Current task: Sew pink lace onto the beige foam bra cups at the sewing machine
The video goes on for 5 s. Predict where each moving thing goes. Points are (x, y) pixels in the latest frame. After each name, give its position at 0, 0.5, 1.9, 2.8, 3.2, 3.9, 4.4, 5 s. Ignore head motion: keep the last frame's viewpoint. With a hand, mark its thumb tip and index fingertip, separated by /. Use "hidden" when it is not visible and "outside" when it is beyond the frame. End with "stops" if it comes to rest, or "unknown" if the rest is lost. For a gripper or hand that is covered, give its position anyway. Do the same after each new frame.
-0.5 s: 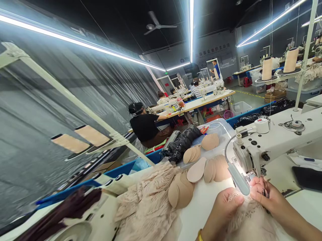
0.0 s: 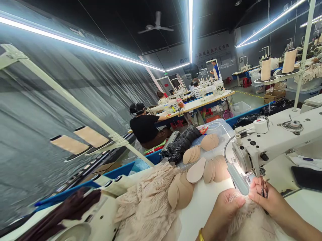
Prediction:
pink lace piece: (249, 218) (249, 220) (248, 218) outside outside (253, 232) (253, 229) (250, 223)
black thread snips: (264, 189) (265, 190) (264, 190) (277, 207) (273, 203) (267, 198) (265, 196) (260, 192)
left hand: (246, 200)/(248, 201) (253, 204)/(258, 201) (245, 196)/(249, 201) (238, 229)/(244, 218) (243, 227)/(238, 208) (247, 219)/(243, 201) (244, 213)/(241, 199) (244, 201)/(239, 194)
right hand: (249, 190)/(250, 190) (249, 192)/(254, 193) (248, 194)/(251, 190) (260, 214)/(259, 212) (262, 208)/(261, 207) (252, 206)/(251, 201) (249, 200)/(250, 200) (244, 203)/(247, 196)

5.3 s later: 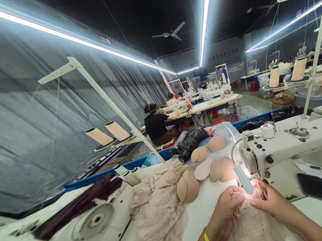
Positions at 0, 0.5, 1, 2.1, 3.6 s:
pink lace piece: (252, 219) (251, 218) (253, 219) (253, 218) outside
black thread snips: (264, 192) (264, 190) (265, 190) (265, 189) outside
left hand: (245, 196)/(242, 195) (249, 202)/(244, 190) (252, 206)/(244, 196) (250, 202)/(242, 196) outside
right hand: (248, 198)/(249, 192) (249, 193)/(247, 187) (250, 191)/(249, 186) (250, 190)/(250, 189) outside

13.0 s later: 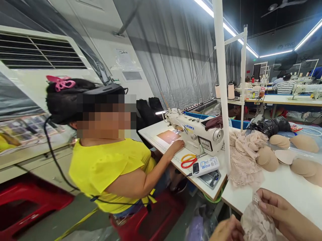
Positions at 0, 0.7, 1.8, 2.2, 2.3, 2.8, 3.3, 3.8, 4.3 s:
pink lace piece: (258, 222) (256, 234) (251, 223) (246, 215) (245, 216) (246, 213) (246, 209) (246, 206) (250, 205)
left hand: (231, 210)/(243, 227) (244, 211)/(242, 212) (246, 213)/(239, 201) (241, 211)/(234, 199) (240, 211)/(233, 198) (240, 206)/(233, 196) (240, 200)/(236, 189) (242, 208)/(240, 185) (244, 203)/(242, 183)
right hand: (258, 203)/(256, 208) (249, 204)/(250, 208) (246, 195)/(247, 199) (243, 193)/(241, 192) (242, 192)/(240, 190) (242, 189)/(241, 186) (245, 183)/(244, 180) (248, 179)/(247, 177) (250, 178)/(248, 177)

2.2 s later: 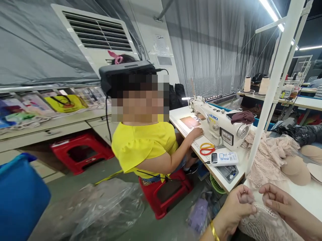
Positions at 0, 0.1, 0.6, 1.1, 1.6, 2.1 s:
pink lace piece: (265, 220) (264, 220) (265, 217) (264, 213) (266, 211) (270, 211)
left hand: (261, 213)/(251, 198) (261, 213)/(251, 198) (261, 209)/(250, 195) (262, 202)/(255, 190) (264, 211)/(260, 187) (267, 208)/(263, 186)
right hand: (265, 196)/(260, 194) (264, 196)/(259, 192) (263, 192)/(260, 188) (268, 187)/(264, 183) (271, 184)/(268, 181) (274, 184)/(270, 181)

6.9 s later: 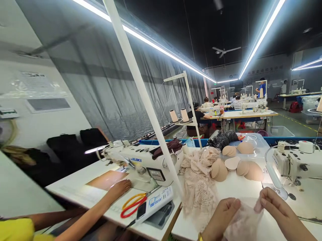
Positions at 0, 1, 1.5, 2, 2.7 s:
pink lace piece: (245, 224) (247, 206) (248, 200) (250, 201) hidden
left hand: (241, 199)/(243, 213) (244, 174)/(243, 172) (246, 170)/(243, 165) (240, 163)/(239, 159) (270, 228)/(267, 199)

